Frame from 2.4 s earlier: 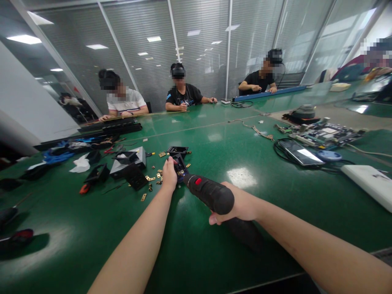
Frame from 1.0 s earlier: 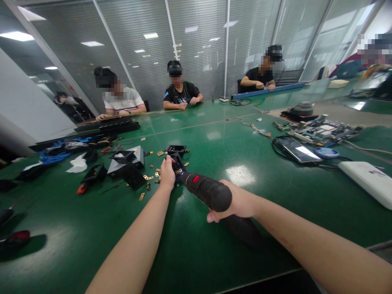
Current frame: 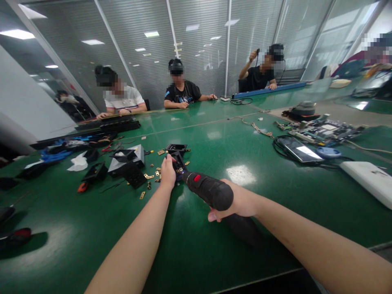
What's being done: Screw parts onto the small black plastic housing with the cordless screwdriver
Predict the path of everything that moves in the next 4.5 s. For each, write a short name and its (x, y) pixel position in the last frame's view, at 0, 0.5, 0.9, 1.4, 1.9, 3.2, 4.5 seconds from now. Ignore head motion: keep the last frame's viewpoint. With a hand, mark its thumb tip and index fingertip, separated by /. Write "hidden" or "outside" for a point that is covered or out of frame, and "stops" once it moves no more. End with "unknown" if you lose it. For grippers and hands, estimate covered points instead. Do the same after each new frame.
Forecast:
left hand: (167, 154)/(174, 162) (167, 154)/(174, 162) (168, 154)/(174, 162) (168, 154)/(174, 162) (168, 153)/(175, 162) (168, 154)/(174, 162) (177, 168)/(173, 162)

